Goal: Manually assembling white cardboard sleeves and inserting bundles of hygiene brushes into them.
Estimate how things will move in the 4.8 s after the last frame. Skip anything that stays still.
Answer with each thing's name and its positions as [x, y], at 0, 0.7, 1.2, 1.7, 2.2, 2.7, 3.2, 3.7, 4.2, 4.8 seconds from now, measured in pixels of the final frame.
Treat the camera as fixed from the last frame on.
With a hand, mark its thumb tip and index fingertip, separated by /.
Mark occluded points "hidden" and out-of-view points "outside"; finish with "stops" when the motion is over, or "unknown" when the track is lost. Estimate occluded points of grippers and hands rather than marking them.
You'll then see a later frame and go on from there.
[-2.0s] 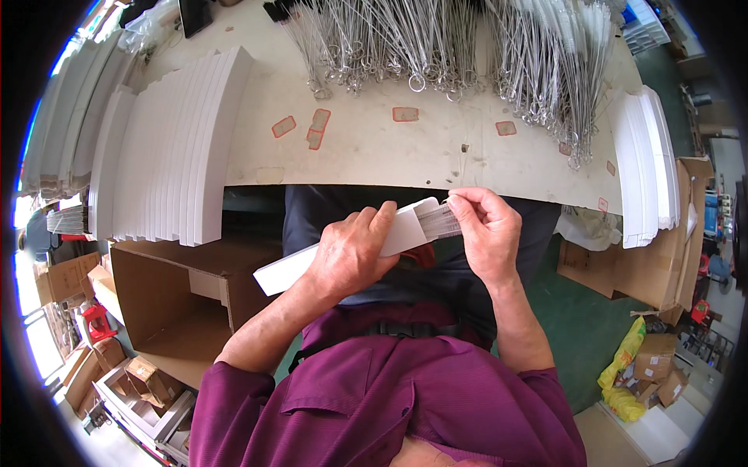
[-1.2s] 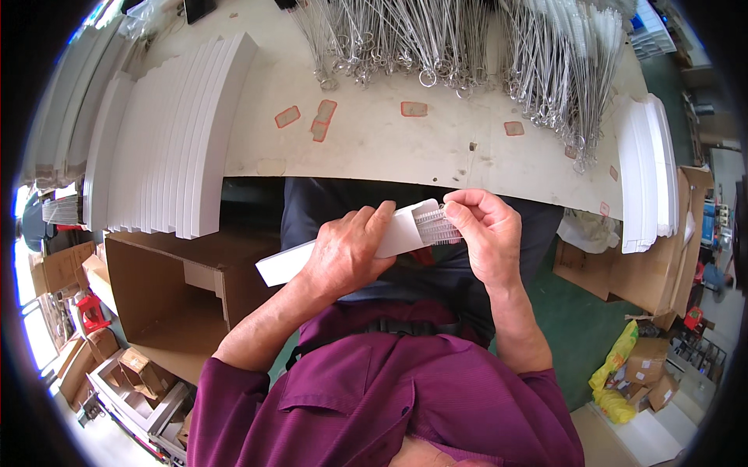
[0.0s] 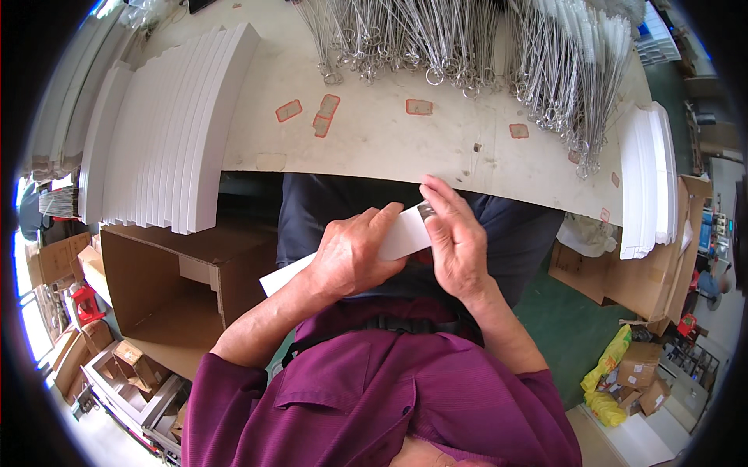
white cardboard sleeve: [356, 246] [392, 237] [403, 242] [402, 245] [406, 246] [404, 242] [396, 239] [143, 171] [100, 135] [93, 137]
left hand: [396, 251]/[397, 205] [412, 256]/[408, 194] [409, 257]/[416, 208] [413, 253]/[406, 212] unknown
right hand: [426, 217]/[428, 187] [441, 234]/[432, 206] [432, 231]/[428, 217] [417, 229]/[418, 225] [425, 224]/[426, 231] [411, 239]/[416, 209] [415, 233]/[417, 204] [457, 158]/[449, 153] [454, 159]/[452, 160] [596, 202]/[612, 194]

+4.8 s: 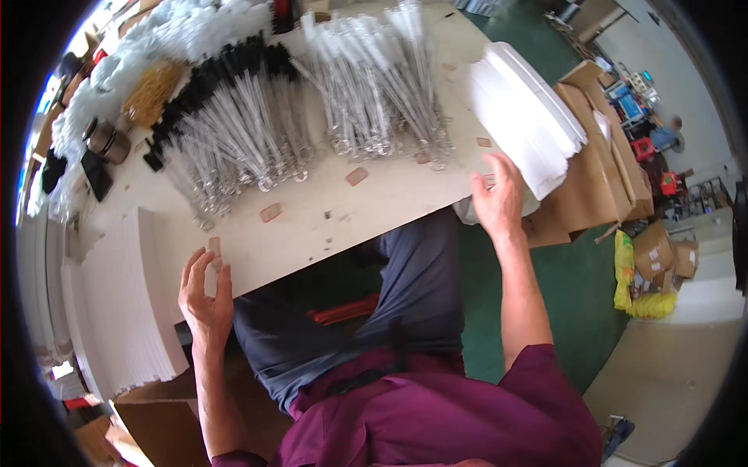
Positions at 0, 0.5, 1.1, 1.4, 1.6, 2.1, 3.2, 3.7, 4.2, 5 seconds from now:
white cardboard sleeve: hidden [522, 115] [522, 122] [428, 101] [308, 210] [287, 250] [279, 255] [281, 258] [285, 262] [294, 253]
left hand: [222, 271]/[210, 255] [229, 257]/[222, 246] [230, 257]/[224, 246] [240, 267]/[233, 252] [304, 291]/[298, 264] [332, 260]/[326, 203] [319, 255]/[312, 209] [320, 260]/[313, 217] [325, 269]/[318, 225] [309, 274]/[291, 228]
right hand: [477, 175]/[487, 158] [526, 180]/[541, 159] [537, 172]/[560, 156] [477, 189]/[491, 148] [411, 236]/[406, 188] [376, 248]/[350, 210] [364, 244]/[375, 206] [377, 224]/[368, 229] [381, 224]/[372, 230] [356, 250]/[342, 208]

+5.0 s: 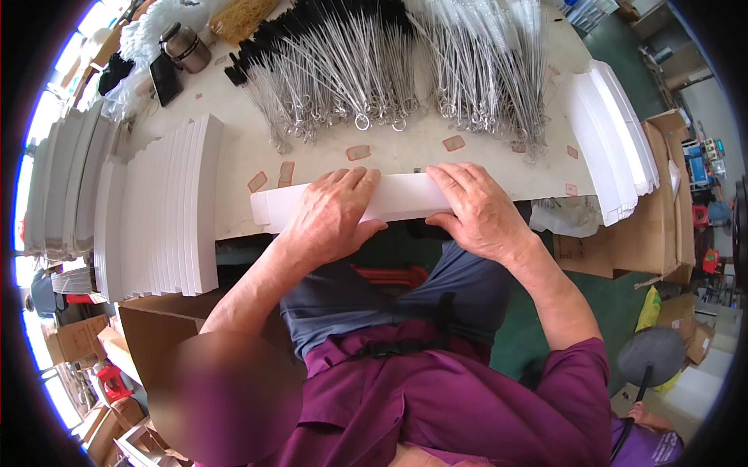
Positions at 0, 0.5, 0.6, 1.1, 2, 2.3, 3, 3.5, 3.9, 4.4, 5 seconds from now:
white cardboard sleeve: [368, 200] [369, 188] [365, 187] [363, 185] [371, 192] [379, 218] [360, 247] [354, 269] [355, 273] [356, 276] [368, 271]
left hand: [378, 225]/[373, 174] [370, 213]/[363, 160] [365, 207]/[360, 156] [371, 206]/[362, 162] [320, 230]/[295, 180] [325, 254]/[307, 206] [379, 262]/[367, 223] [394, 262]/[382, 211] [397, 268]/[385, 214] [402, 262]/[391, 229] [406, 264]/[379, 218]
right hand: [433, 215]/[432, 169] [422, 206]/[420, 166] [422, 200]/[420, 162] [425, 201]/[416, 166] [440, 209]/[458, 157] [460, 214]/[454, 183] [426, 226]/[435, 197] [400, 237]/[399, 240] [399, 241]/[398, 244] [397, 242]/[399, 228] [400, 238]/[398, 228]

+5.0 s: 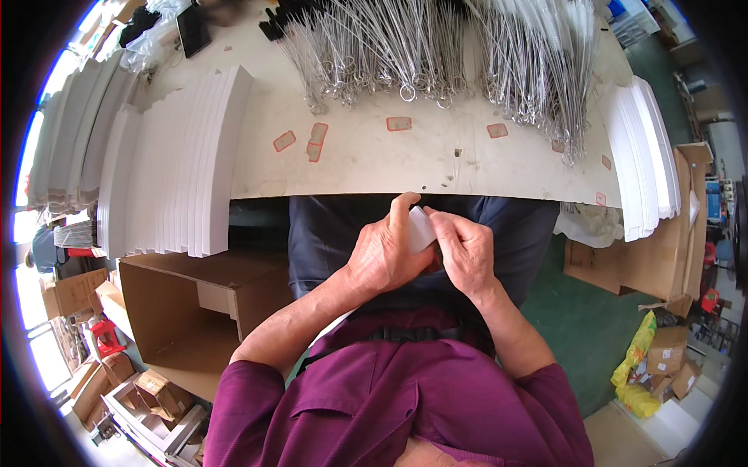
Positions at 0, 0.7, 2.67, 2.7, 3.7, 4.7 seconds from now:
white cardboard sleeve: [397, 249] [406, 246] [348, 155] [353, 154] [341, 156] [341, 156]
bundle of white-bristled wire brushes: hidden hidden hidden hidden [569, 100] [525, 67]
left hand: [431, 246]/[410, 195] [425, 258]/[408, 219] [363, 172]/[353, 127] [366, 170]/[357, 127] [551, 168]/[537, 163] [478, 129]/[490, 149]
right hand: [431, 219]/[429, 208] [436, 213]/[435, 221] [563, 161]/[580, 153] [561, 162]/[578, 155] [568, 161]/[576, 155] [530, 71]/[499, 63]

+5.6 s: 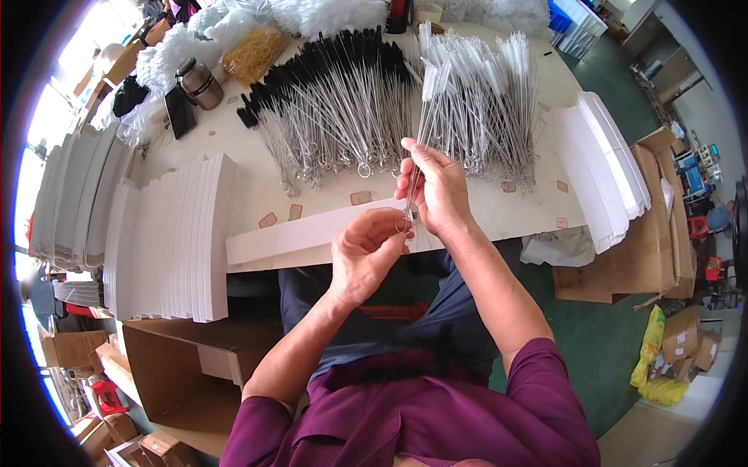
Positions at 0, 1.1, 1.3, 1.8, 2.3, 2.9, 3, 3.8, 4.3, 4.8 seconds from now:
bundle of white-bristled wire brushes: [421, 142] [378, 148] [371, 154] [379, 163] [428, 157] [440, 182] [439, 182] [437, 180] [371, 138] [375, 132]
bundle of black-bristled wire brushes: hidden hidden hidden hidden hidden hidden hidden hidden [296, 113] [210, 140]
left hand: [402, 235]/[403, 215] [324, 192]/[329, 205] [312, 195]/[320, 208] [314, 245]/[323, 254] [376, 265]/[384, 275] [370, 182]/[356, 174] [368, 181]/[356, 176] [366, 188]/[356, 185] [287, 133]/[288, 137] [117, 178]/[129, 189]
right hand: [416, 141]/[406, 151] [447, 105]/[442, 112] [418, 151]/[407, 169] [395, 141]/[368, 145] [434, 137]/[407, 130] [437, 174]/[421, 177] [435, 177]/[419, 181] [434, 176]/[419, 182] [363, 120]/[350, 132] [365, 116]/[352, 128]

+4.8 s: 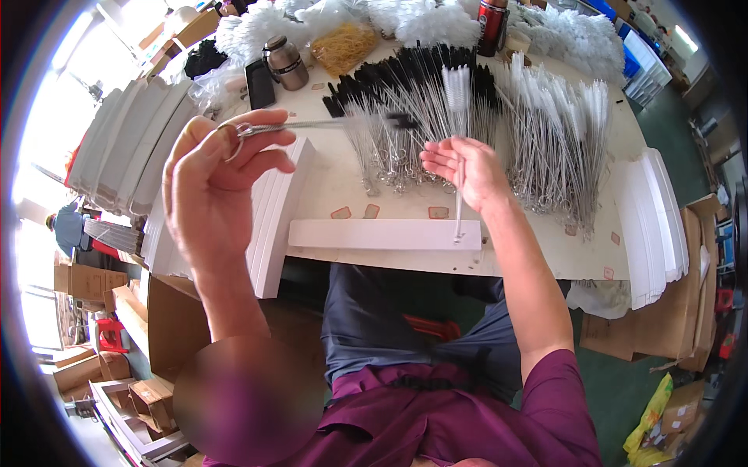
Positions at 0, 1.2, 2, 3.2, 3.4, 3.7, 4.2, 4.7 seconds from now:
white cardboard sleeve: [383, 233] [383, 233] [383, 233] [395, 252] [396, 240] [308, 167] [330, 183] [333, 183]
bundle of white-bristled wire brushes: [460, 152] [450, 226] [454, 246] [522, 270] [539, 270] [496, 282] [451, 302] [458, 303]
bundle of black-bristled wire brushes: [321, 124] [448, 253] [459, 258] [525, 279] [541, 279] [501, 290] [456, 308] [465, 309]
left hand: [205, 135]/[217, 151] [422, 192]/[420, 207] [401, 196]/[393, 199] [383, 276]/[376, 226] [367, 268]/[361, 231] [329, 168]/[343, 163] [323, 160]/[350, 152] [330, 165]/[359, 154]
right hand: [454, 134]/[440, 142] [456, 243]/[435, 257] [465, 265]/[449, 276] [524, 280]/[509, 295] [540, 276]/[521, 291] [504, 294]/[485, 311] [459, 313]/[451, 334] [469, 310]/[462, 336]

